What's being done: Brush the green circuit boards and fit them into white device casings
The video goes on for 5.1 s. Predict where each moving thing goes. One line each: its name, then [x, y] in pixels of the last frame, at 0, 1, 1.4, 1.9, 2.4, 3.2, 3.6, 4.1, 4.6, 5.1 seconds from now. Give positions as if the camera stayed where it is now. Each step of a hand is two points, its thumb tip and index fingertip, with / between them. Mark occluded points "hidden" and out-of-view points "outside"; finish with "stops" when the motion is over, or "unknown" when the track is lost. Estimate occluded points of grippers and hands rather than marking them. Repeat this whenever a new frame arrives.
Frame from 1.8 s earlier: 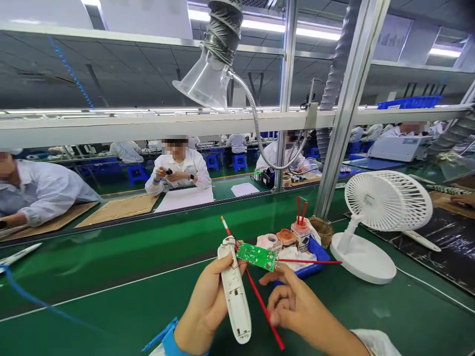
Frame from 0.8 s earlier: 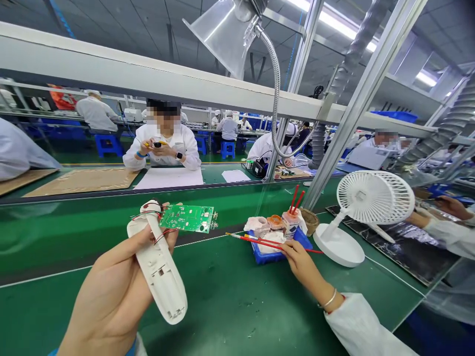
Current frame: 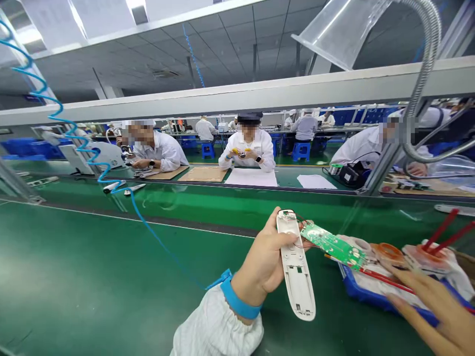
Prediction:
white device casing: [295, 265] [294, 248] [297, 232] [300, 260] [298, 261] [308, 260] [311, 261] stops
green circuit board: [334, 246] [322, 256] [321, 247] [331, 263] [318, 255] [321, 249] [320, 250] [319, 250] [317, 254] [313, 250]
red-handled brush: [393, 284] [404, 283] stops
left hand: [300, 237]/[282, 206] [293, 238]/[314, 230] [299, 241]/[314, 235] [313, 257]/[321, 251] [304, 246]/[316, 252] [310, 236]/[292, 212] [317, 239]/[296, 217] [318, 239]/[300, 217] [322, 243]/[301, 221] [320, 242]/[302, 224]
right hand: [376, 292]/[367, 263] [315, 259]/[310, 237] [317, 250]/[312, 233] [320, 242]/[310, 237] [310, 249]/[309, 233] [316, 247]/[317, 229] [315, 245]/[320, 233] [315, 247]/[319, 232] [320, 250]/[316, 236] [316, 254]/[316, 230]

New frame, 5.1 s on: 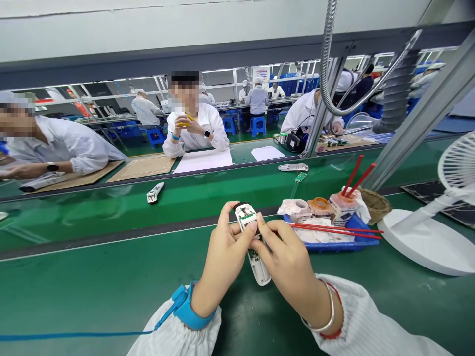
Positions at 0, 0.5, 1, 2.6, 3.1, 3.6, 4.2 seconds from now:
white device casing: [254, 244] [248, 245] [248, 244] hidden hidden outside outside
white device casing: [293, 168] [293, 168] [293, 168] [260, 171] [243, 179] [239, 213] [236, 235]
green circuit board: [301, 177] [301, 177] [301, 177] [258, 181] [258, 178] [263, 203] [267, 233]
red-handled brush: [331, 231] [331, 231] [331, 231] [344, 230] [353, 227] [390, 202] [371, 243]
left hand: [257, 222]/[243, 204] [246, 215]/[234, 202] [249, 218]/[234, 204] [259, 172]/[258, 166] [248, 168]/[248, 168] [245, 193]/[244, 193] [253, 211]/[248, 213]
right hand: [256, 236]/[252, 210] [246, 237]/[247, 224] [247, 236]/[243, 243] [329, 226]/[318, 235] [331, 224]/[323, 228] [354, 197]/[359, 200] [321, 235]/[327, 235]

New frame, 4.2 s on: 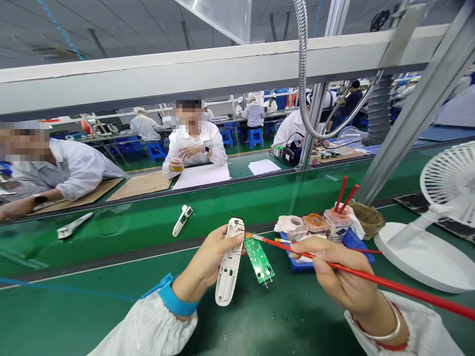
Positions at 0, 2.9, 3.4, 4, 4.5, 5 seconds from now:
white device casing: [230, 262] [131, 213] [96, 231] stops
green circuit board: [259, 260] [132, 210] [97, 229] stops
red-handled brush: [353, 272] hidden hidden [280, 290] [290, 295] [274, 327]
left hand: [248, 235]/[244, 236] [136, 219]/[132, 217] [129, 231]/[127, 233] [197, 264]/[209, 261] [243, 307]/[250, 296] [269, 314]/[275, 313]

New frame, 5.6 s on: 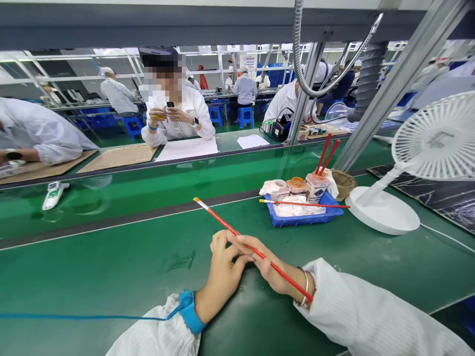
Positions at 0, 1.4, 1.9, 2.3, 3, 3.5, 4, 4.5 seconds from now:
red-handled brush: [252, 248] [293, 162] [314, 193] [353, 201] [400, 203] [377, 207] [369, 213] [367, 218]
left hand: [247, 250]/[250, 252] [275, 213]/[271, 225] [265, 221]/[264, 235] [256, 229]/[256, 243] [278, 288]/[271, 248] [255, 292]/[264, 267] [246, 271]/[256, 255] [248, 277]/[257, 259]
right hand: [263, 267]/[237, 241] [283, 154]/[285, 177] [294, 184]/[308, 202] [310, 190]/[312, 207] [357, 183]/[334, 198] [370, 188]/[342, 197] [358, 199]/[334, 204] [357, 202]/[333, 207]

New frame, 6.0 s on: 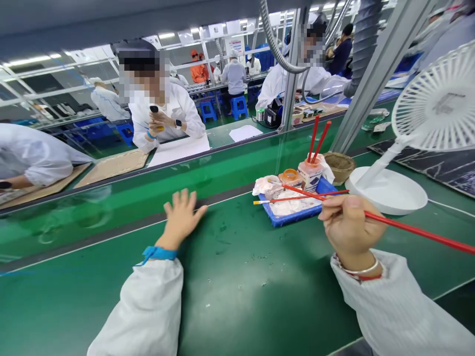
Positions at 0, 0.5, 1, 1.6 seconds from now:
red-handled brush: [371, 216] [368, 217] [348, 215] [329, 206]
left hand: [210, 213]/[204, 199] [182, 230]/[168, 244] [200, 242]/[190, 258] [184, 232]/[185, 256]
right hand: [350, 199]/[325, 205] [341, 199]/[320, 206] [330, 199]/[310, 204] [319, 200]/[310, 202]

